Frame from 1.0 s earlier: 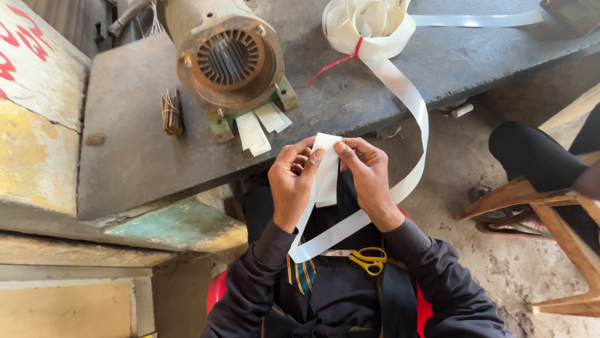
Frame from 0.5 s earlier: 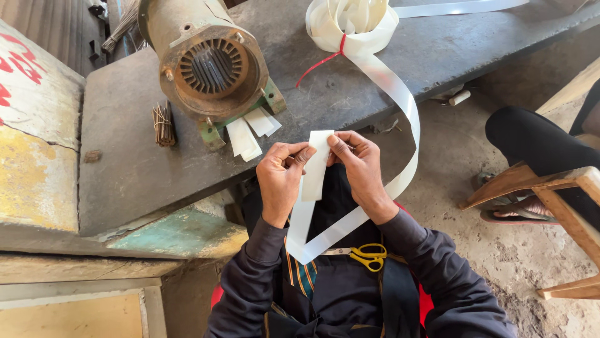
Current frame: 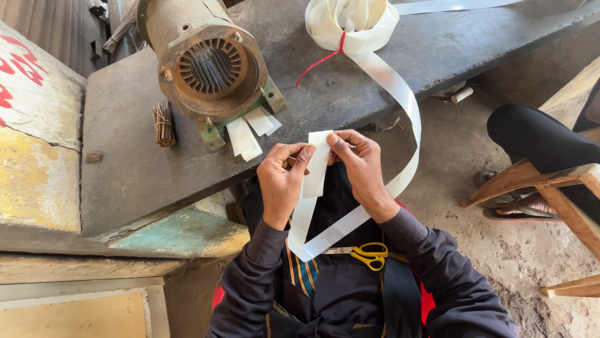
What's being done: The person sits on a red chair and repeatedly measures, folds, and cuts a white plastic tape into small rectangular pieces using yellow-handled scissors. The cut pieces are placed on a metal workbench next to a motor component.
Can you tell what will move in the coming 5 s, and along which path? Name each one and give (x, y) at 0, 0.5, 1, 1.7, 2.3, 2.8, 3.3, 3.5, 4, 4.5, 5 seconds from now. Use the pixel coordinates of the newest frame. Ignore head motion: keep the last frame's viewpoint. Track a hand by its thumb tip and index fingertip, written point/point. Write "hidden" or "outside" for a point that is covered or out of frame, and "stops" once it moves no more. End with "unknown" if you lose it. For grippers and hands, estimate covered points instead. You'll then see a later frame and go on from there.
long white plastic tape: (401, 182) (401, 183) (401, 184) (395, 191) (394, 191) (394, 190) (394, 189) (394, 189) (394, 184) (397, 200) (369, 206)
short white tape piece: (316, 164) (317, 166) (313, 168) (271, 157) (268, 158) (268, 158) (271, 159) (271, 159) (230, 171) hidden hidden
left hand: (312, 149)/(311, 147) (313, 150)/(311, 148) (305, 148)/(304, 147) (250, 144)/(250, 144) (246, 146)/(248, 146) (246, 146)/(246, 146) (248, 148)/(249, 148) (247, 150)/(249, 152) (287, 187)/(279, 165) (270, 188)/(269, 190) (258, 213)/(259, 214)
right hand: (332, 138)/(325, 139) (333, 139)/(325, 140) (323, 149)/(317, 147) (294, 183)/(291, 183) (292, 186)/(291, 183) (292, 187)/(290, 183) (294, 186)/(292, 183) (295, 182)/(293, 181) (296, 182)/(293, 176) (330, 160)/(327, 147) (354, 257)/(351, 246)

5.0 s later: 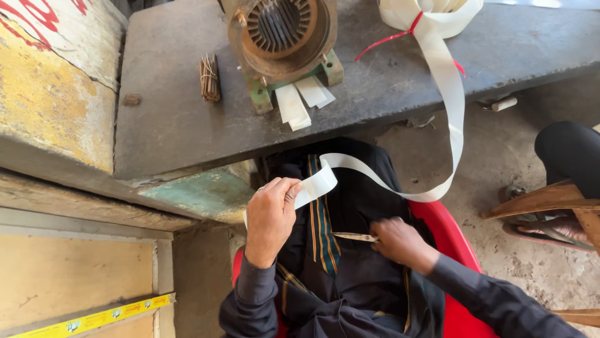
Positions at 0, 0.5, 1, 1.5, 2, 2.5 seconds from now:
long white plastic tape: (417, 197) (416, 198) (369, 183) (420, 200) (427, 195) (423, 193)
yellow-handled scissors: (370, 238) (378, 238) (401, 170) (360, 234) (352, 214) (358, 197)
left hand: (299, 184)/(298, 186) (296, 188)/(295, 191) (303, 203)/(302, 206) (315, 162)/(314, 160) (331, 151)/(328, 149) (339, 158)/(336, 155)
right hand: (374, 245)/(372, 234) (397, 257)/(380, 235) (407, 212)/(380, 172) (375, 279)/(345, 236) (359, 256)/(340, 213) (361, 238)/(346, 195)

